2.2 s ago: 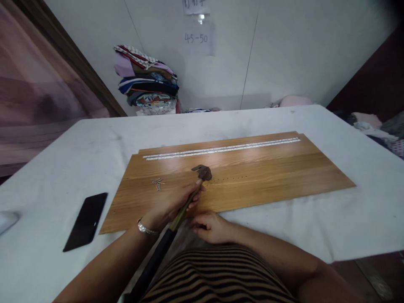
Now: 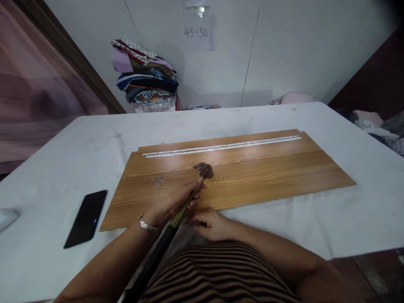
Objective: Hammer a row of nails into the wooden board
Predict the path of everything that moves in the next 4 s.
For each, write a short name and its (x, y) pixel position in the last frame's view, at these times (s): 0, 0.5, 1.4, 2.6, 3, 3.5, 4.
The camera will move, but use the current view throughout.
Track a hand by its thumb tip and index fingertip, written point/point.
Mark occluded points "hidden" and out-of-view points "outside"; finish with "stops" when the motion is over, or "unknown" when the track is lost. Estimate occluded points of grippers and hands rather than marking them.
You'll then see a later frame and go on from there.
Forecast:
right hand: (194, 230)/(188, 231) (198, 219)/(194, 219) (257, 155)/(257, 149) (258, 158)/(256, 154) stops

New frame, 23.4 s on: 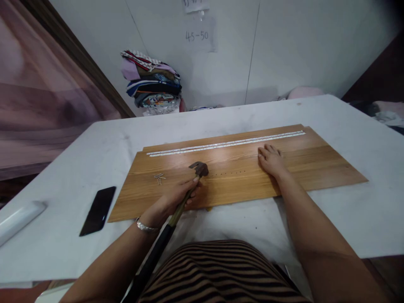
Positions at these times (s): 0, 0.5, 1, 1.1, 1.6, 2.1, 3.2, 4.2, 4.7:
claw hammer with black grip: (172, 221) (172, 221) (173, 221) (173, 221) (172, 221) (173, 221) (172, 220) (171, 208) (240, 181)
left hand: (200, 177)/(200, 187) (200, 177)/(200, 187) (201, 177)/(200, 187) (201, 177)/(201, 187) (201, 176)/(200, 187) (202, 176)/(200, 186) (201, 176)/(201, 185) (194, 156)/(196, 168) (225, 135)/(235, 147)
right hand: (260, 154)/(255, 151) (260, 154)/(255, 151) (260, 154)/(256, 151) (260, 154)/(256, 151) (260, 154)/(255, 151) (260, 154)/(256, 151) (260, 154)/(256, 152) (263, 148)/(258, 145) (238, 168)/(230, 166)

